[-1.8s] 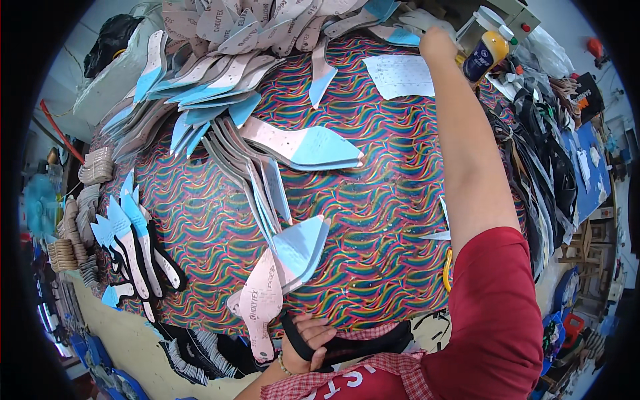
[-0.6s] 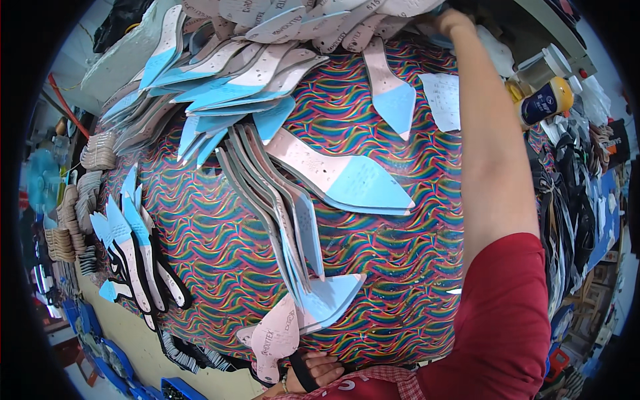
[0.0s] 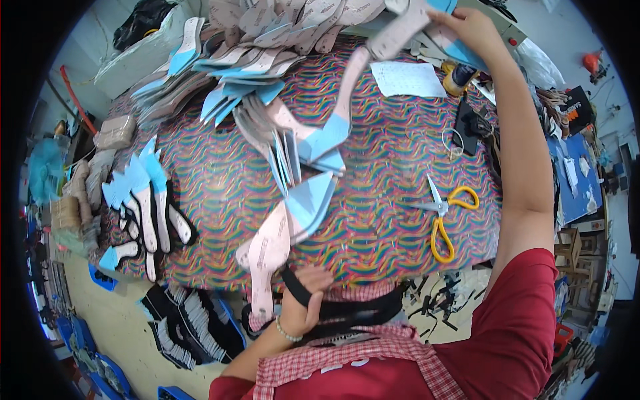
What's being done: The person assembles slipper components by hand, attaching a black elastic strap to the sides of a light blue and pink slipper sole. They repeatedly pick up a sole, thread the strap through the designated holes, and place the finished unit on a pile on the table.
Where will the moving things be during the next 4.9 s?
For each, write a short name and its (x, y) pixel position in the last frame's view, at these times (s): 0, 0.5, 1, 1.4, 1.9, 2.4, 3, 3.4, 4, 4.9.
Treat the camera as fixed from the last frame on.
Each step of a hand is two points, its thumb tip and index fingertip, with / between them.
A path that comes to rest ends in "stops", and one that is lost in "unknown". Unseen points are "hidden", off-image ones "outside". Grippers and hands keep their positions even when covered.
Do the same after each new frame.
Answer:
blue and pink slipper sole: (268, 250) (268, 250) (268, 250) (268, 250) (278, 232) (290, 306) (290, 325) (292, 344) (271, 336) (229, 320)
bunch of blue and pink soles: (415, 28) (245, 156) (249, 197) stops
black elastic strap: (296, 287) (259, 301) (302, 309) (336, 290) (344, 241) (323, 311) (320, 315) (318, 339) (302, 323) (314, 318)
left hand: (322, 295)/(330, 284) (286, 299)/(284, 282) (315, 323)/(336, 332) (327, 318)/(335, 315) (280, 235)/(285, 216) (291, 302)/(294, 291) (302, 324)/(297, 303) (304, 344)/(311, 311) (269, 330)/(285, 295) (253, 305)/(286, 310)
right hand: (434, 17)/(451, 25) (254, 134)/(266, 105) (316, 292)/(297, 297) (337, 270)/(319, 254) (346, 194)/(344, 185) (318, 301)/(315, 291) (322, 311)/(325, 300) (321, 333)/(319, 322) (315, 336)/(315, 332) (325, 313)/(320, 285)

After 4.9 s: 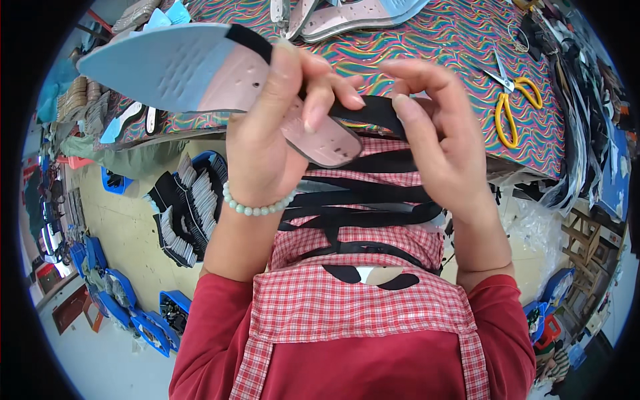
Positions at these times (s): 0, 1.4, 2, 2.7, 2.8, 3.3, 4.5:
yellow-handled scissors: (508, 87) (508, 87) (508, 87) (508, 87) (508, 87) (503, 104) (493, 65)
blue and pink slipper sole: (225, 78) (346, 135) (325, 135) (262, 147) (238, 162) (295, 100) (342, 101)
black elastic strap: (368, 110) (318, 40) (311, 79) (280, 95) (320, 171) (350, 86) (355, 207)
left hand: (276, 51)/(329, 71) (361, 99)/(377, 85) (334, 97)/(363, 108) (293, 144)/(303, 145) (254, 140)/(273, 148) (311, 73)/(329, 72) (377, 96)/(386, 92)
right hand: (382, 116)/(381, 72) (369, 140)/(379, 128) (399, 139)/(387, 139) (357, 179)/(351, 155) (429, 128)/(426, 104) (505, 131)/(515, 105) (405, 117)/(408, 117)

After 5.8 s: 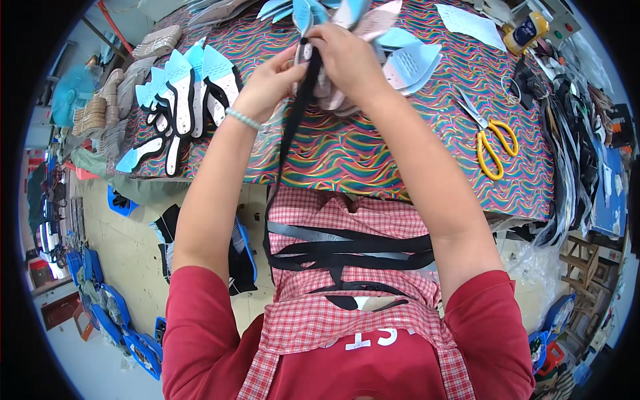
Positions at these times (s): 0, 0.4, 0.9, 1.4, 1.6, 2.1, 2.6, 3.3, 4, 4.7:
blue and pink slipper sole: (304, 50) (306, 148) (327, 187) (333, 198) (327, 189) (325, 168) (364, 172) (260, 169) (266, 173) (232, 170)
black elastic strap: (300, 105) (384, 168) (368, 217) (362, 220) (354, 188) (351, 177) (379, 211) (342, 188) (348, 197) (342, 209)
left hand: (299, 64)/(303, 56) (278, 181)/(274, 142) (341, 179)/(346, 174) (346, 189)/(354, 168) (323, 162)/(356, 142) (326, 137)/(342, 132) (376, 184)/(395, 193) (260, 134)/(291, 138) (279, 144)/(314, 151) (252, 145)/(285, 153)
right hand: (317, 45)/(312, 38) (545, 158)/(534, 149) (369, 191)/(368, 179) (368, 194)/(363, 176) (365, 187)/(347, 180) (354, 211)/(357, 211) (388, 172)/(385, 151) (377, 206)/(386, 195) (370, 213)/(374, 205) (381, 212)/(378, 185)

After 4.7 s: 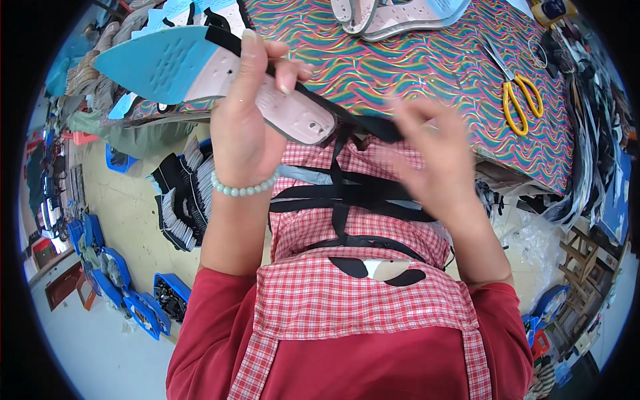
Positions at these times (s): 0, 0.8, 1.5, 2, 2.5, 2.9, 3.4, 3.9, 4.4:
yellow-handled scissors: (510, 78) (510, 78) (510, 78) (510, 78) (510, 78) (510, 78) (510, 78) (510, 86) (396, 136)
blue and pink slipper sole: (218, 76) (240, 91) (364, 123) (335, 126) (335, 135) (316, 121) (310, 121) (214, 71) (314, 78)
black elastic strap: (355, 120) (343, 112) (371, 91) (316, 55) (347, 122) (350, 126) (356, 166) (342, 86) (367, 81)
left hand: (245, 46)/(285, 56) (236, 59)/(272, 55) (362, 152)/(360, 131) (347, 101)/(358, 68) (329, 68)/(362, 84) (335, 102)/(352, 99) (311, 127)/(329, 130) (195, 58)/(221, 40) (312, 49)/(345, 49)
right hand: (398, 142)/(397, 105) (350, 149)/(362, 113) (406, 122)/(390, 70) (364, 135)/(370, 118) (364, 153)/(376, 141) (375, 146)/(369, 143) (412, 134)/(402, 112) (513, 111)/(519, 90) (379, 174)/(398, 103)

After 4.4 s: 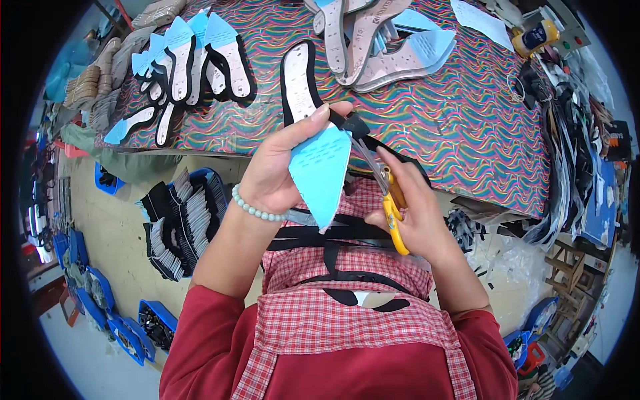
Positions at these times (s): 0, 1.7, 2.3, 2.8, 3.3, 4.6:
yellow-handled scissors: (385, 186) (489, 123) stops
blue and pink slipper sole: (313, 130) (201, 45) stops
blue and pink slipper sole: (333, 25) (333, 25) (333, 25) (312, 22) (339, 86) (346, 203)
black elastic strap: (357, 127) (361, 124) (481, 338) (319, 104) (328, 201) (378, 186)
left hand: (316, 107)/(345, 107) (353, 133)/(343, 78) (326, 156)/(332, 126) (314, 40)/(310, 23) (302, 160)/(310, 120) (358, 179)/(360, 158)
right hand: (368, 219)/(387, 155) (377, 93)/(366, 82) unknown

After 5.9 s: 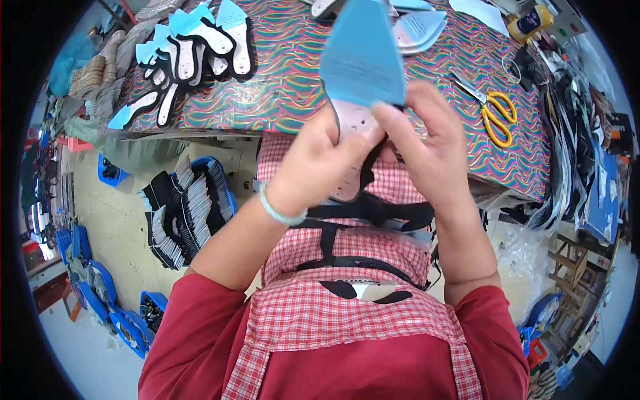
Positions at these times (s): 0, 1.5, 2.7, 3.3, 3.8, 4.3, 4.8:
yellow-handled scissors: (483, 100) (483, 100) (483, 100) (483, 100) (483, 100) (491, 110) (487, 137)
blue and pink slipper sole: (358, 110) (406, 119) (366, 141) (354, 168) (276, 138) (332, 18) (309, 89)
black elastic strap: (372, 160) (403, 99) (360, 135) (368, 99) (370, 164) (369, 126) (368, 98)
left hand: (365, 112)/(374, 107) (392, 148)/(391, 134) (347, 74)/(376, 91) (370, 134)/(380, 129) (330, 125)/(344, 124) (372, 19)/(382, 23) (332, 82)/(350, 83)
right hand: (378, 116)/(381, 106) (419, 119)/(406, 76) (371, 165)/(384, 155) (381, 166)/(376, 169) (449, 123)/(448, 103) (507, 132)/(509, 112) (465, 166)/(480, 135)

